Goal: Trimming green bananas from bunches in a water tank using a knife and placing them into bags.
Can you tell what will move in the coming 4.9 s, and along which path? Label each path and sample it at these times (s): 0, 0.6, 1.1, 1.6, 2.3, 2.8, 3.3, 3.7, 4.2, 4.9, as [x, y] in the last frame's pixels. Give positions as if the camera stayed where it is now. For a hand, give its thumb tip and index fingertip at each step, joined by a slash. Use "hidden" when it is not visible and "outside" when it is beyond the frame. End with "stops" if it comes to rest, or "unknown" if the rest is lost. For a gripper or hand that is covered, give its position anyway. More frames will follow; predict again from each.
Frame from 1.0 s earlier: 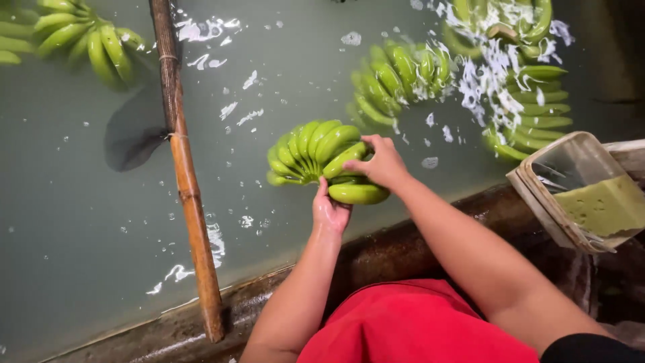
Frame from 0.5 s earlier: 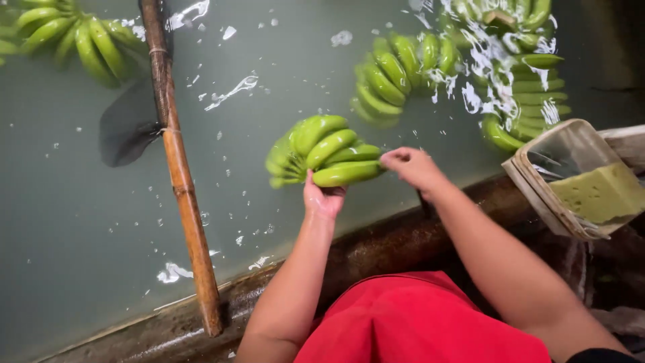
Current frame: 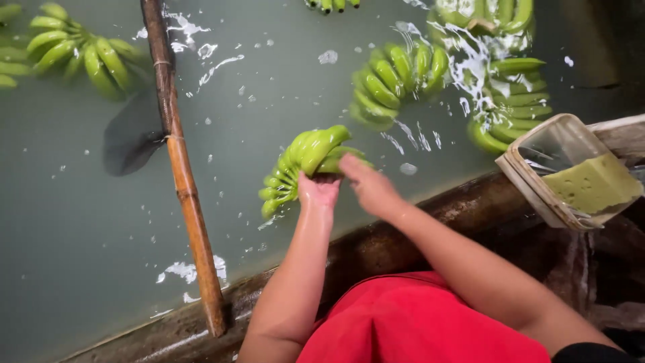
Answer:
green banana bunch: [310, 166] [230, 193] [105, 236] stops
green banana bunch: [395, 81] [395, 81] [395, 81] [401, 86] [361, 111] [355, 112] [340, 133] [330, 146] [314, 154] [329, 161]
black-handled knife: [436, 190] [457, 184] [461, 186] [462, 184] [459, 183] [457, 185] [457, 184] [459, 183] [456, 172] [353, 163]
left hand: [301, 167]/[319, 156] [213, 203]/[223, 185] [348, 123]/[343, 130] [352, 118]/[357, 119] [354, 111]/[365, 116] [369, 146]/[354, 132] [338, 167]/[342, 151] [352, 185]/[342, 184] [285, 164]/[274, 165] [289, 149]/[280, 135]
right hand: [356, 180]/[345, 158] [469, 185]/[460, 171] [466, 187]/[461, 171] [469, 185]/[463, 170] [469, 182]/[461, 169] [467, 186]/[459, 173] [467, 184]/[458, 172] [468, 183]/[459, 172] [459, 174]/[456, 162] [322, 159]/[330, 159]

